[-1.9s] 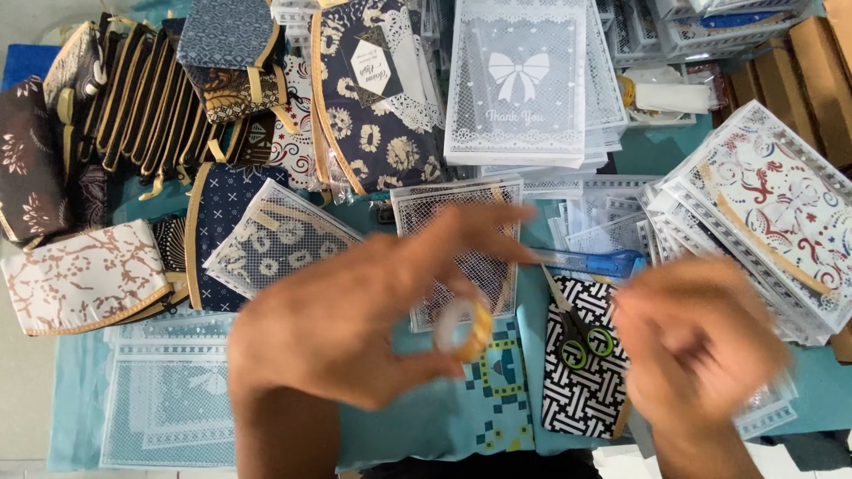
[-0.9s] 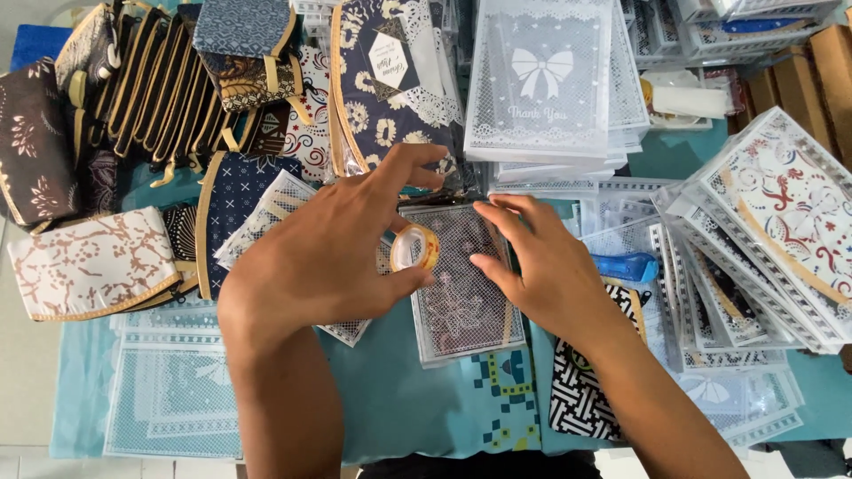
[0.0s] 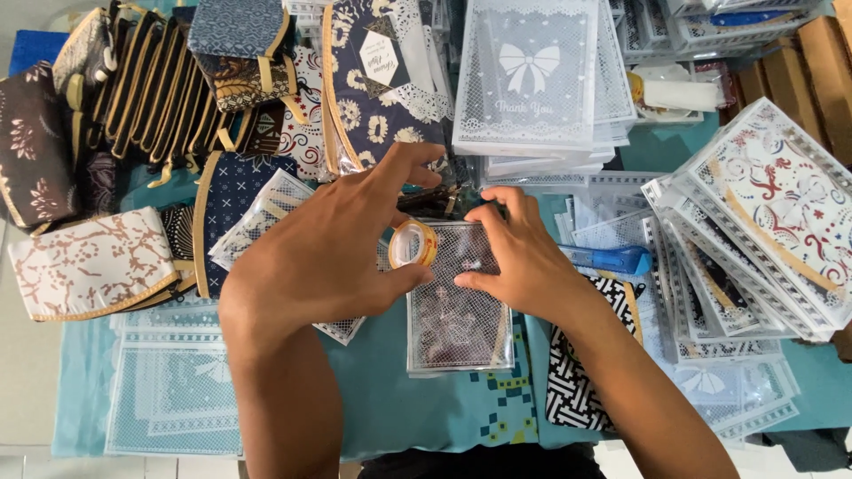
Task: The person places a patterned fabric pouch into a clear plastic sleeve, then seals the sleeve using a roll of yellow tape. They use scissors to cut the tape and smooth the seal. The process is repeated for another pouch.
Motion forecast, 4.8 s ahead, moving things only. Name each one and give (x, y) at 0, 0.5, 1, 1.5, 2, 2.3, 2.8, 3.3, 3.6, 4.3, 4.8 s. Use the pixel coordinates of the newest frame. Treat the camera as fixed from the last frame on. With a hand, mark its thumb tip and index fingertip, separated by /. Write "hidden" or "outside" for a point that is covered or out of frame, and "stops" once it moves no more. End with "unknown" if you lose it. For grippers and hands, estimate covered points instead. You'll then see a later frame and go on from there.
yellow tape roll: (413, 245) (405, 245) (450, 263) (466, 271) (470, 270) (474, 274) (451, 269) (452, 274) (450, 273) (394, 269) (399, 267)
clear sleeve with dark maroon pouch: (459, 295) (476, 284) (527, 253) (545, 255) (528, 251) (535, 250) (526, 248) (525, 255) (523, 254) (483, 257) (483, 241)
left hand: (433, 279)/(445, 160) (425, 274)/(450, 175) (463, 291)/(517, 224) (478, 301)/(531, 234) (485, 297)/(539, 229) (488, 299)/(545, 235) (461, 298)/(508, 235) (465, 304)/(511, 238) (462, 304)/(510, 234) (410, 291)/(439, 227) (421, 285)/(449, 225)
right hand: (455, 283)/(472, 228) (488, 293)/(500, 238) (539, 259)/(567, 211) (564, 215)/(570, 221) (552, 234)/(552, 237) (562, 214)/(577, 213) (544, 217)/(576, 227) (550, 219)/(554, 221) (552, 201)/(549, 201) (592, 156)/(653, 119) (550, 201)/(621, 136)

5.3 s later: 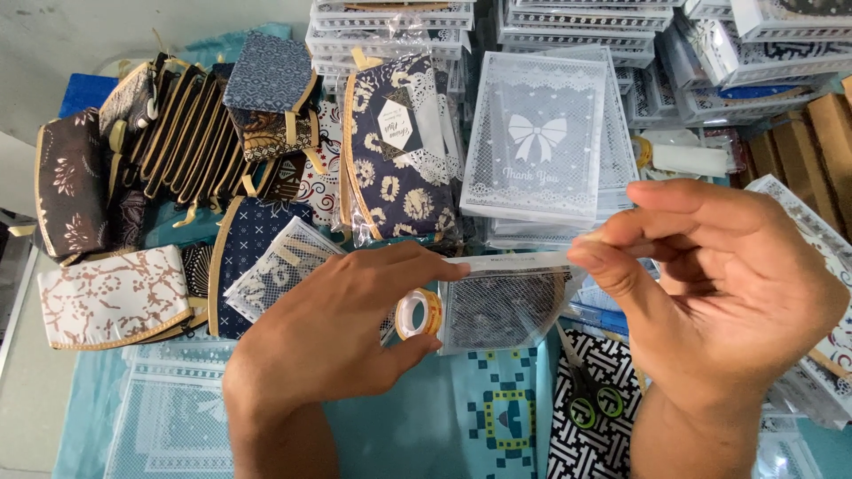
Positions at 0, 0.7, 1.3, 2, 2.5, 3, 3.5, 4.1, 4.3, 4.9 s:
clear sleeve with dark maroon pouch: (506, 305) (507, 307) (504, 305) (503, 303) (503, 301) (491, 302) stops
right hand: (575, 237)/(642, 191) (604, 232)/(685, 178) (586, 247)/(656, 187) (574, 250)/(683, 162) (580, 235)/(623, 184) (495, 257)/(503, 218) (483, 305)/(467, 212) (484, 313)/(466, 235) (482, 317)/(469, 226) (480, 290)/(496, 209)

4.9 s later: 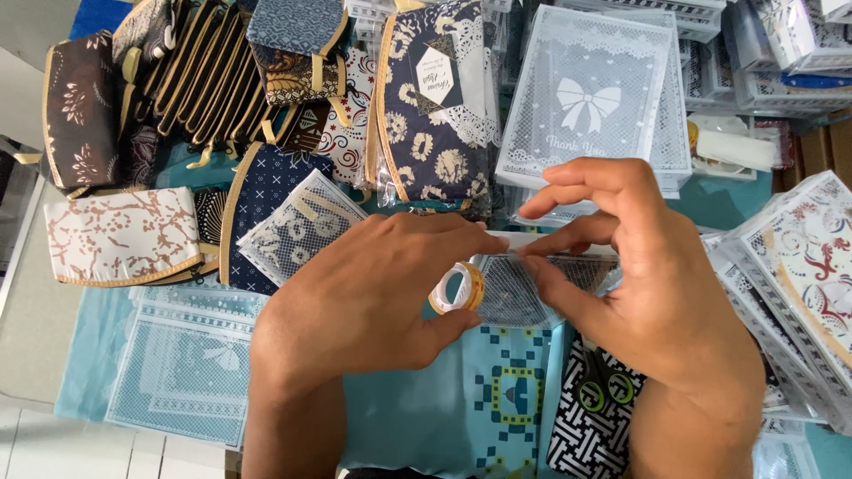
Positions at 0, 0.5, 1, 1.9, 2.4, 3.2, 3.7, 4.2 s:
yellow tape roll: (457, 289) (461, 295) (466, 301) (463, 305) (469, 309) (471, 315) (474, 317) (471, 310)
left hand: (478, 307)/(507, 244) (470, 317)/(513, 252) (477, 317)/(514, 268) (474, 320)/(512, 264) (479, 327)/(526, 260) (483, 339)/(524, 251) (486, 344)/(523, 261) (480, 329)/(532, 263)
right hand: (524, 269)/(556, 184) (528, 260)/(580, 188) (526, 259)/(589, 192) (523, 251)/(593, 170) (541, 268)/(588, 197) (531, 261)/(592, 202) (535, 261)/(599, 183) (538, 267)/(550, 243)

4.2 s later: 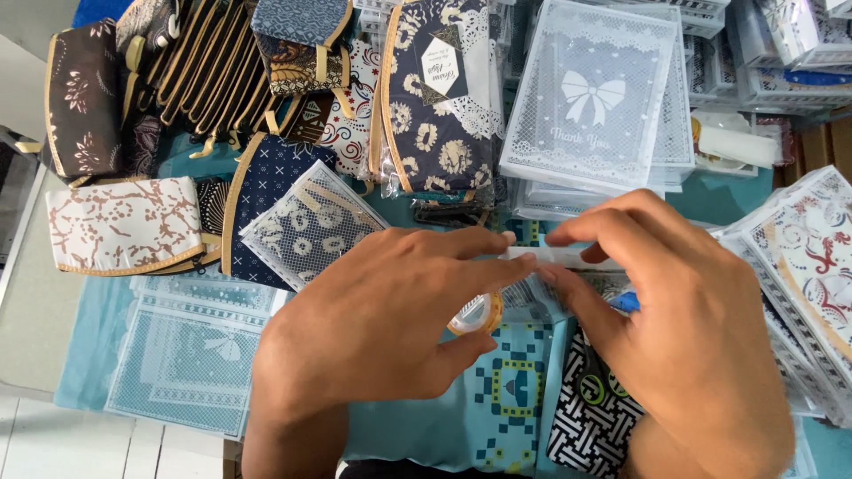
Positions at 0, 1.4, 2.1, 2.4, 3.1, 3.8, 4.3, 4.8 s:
yellow tape roll: (477, 313) (512, 306) (522, 300) (528, 299) (553, 323) (565, 387) (565, 392) (554, 381)
clear sleeve with dark maroon pouch: (539, 286) (521, 253) stops
green-handled scissors: (595, 373) (595, 373) (595, 373) (595, 373) (606, 366) (644, 424) (642, 424) (629, 388)
left hand: (485, 332)/(538, 266) (486, 319)/(594, 214) (533, 341)/(572, 256) (529, 333)/(583, 267) (543, 354)/(612, 303) (559, 422)/(628, 384) (558, 429)/(629, 388) (556, 407)/(646, 349)
right hand: (544, 270)/(557, 245) (549, 268)/(559, 194) (573, 247)/(649, 187) (638, 320)/(667, 261) (601, 396)/(613, 361) (628, 461)/(614, 382) (626, 459)/(612, 385) (613, 408)/(644, 403)

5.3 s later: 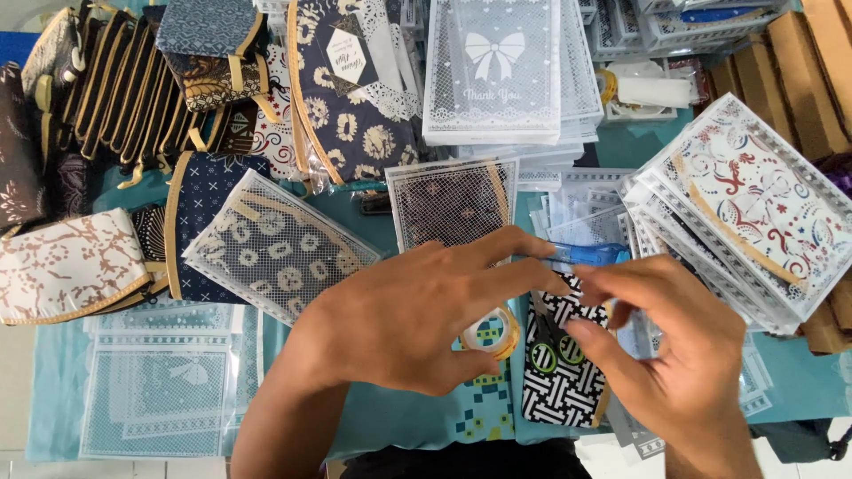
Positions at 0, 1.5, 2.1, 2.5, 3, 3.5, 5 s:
yellow tape roll: (490, 333) (459, 275) (465, 284) (465, 286) (465, 287) (462, 284) (492, 257)
clear sleeve with dark maroon pouch: (453, 221) (476, 255) (480, 286) (480, 289) (479, 287) (474, 283) (451, 338)
left hand: (499, 359)/(561, 292) (469, 272)/(496, 226) (465, 289)/(470, 263) (464, 286)/(464, 265) (467, 287)/(466, 262) (468, 285)/(465, 254) (480, 271)/(497, 232)
right hand: (572, 315)/(580, 270) (491, 251)/(526, 229) (505, 256)/(506, 244) (516, 253)/(513, 247) (508, 253)/(511, 239) (501, 252)/(504, 242) (504, 288)/(532, 238)

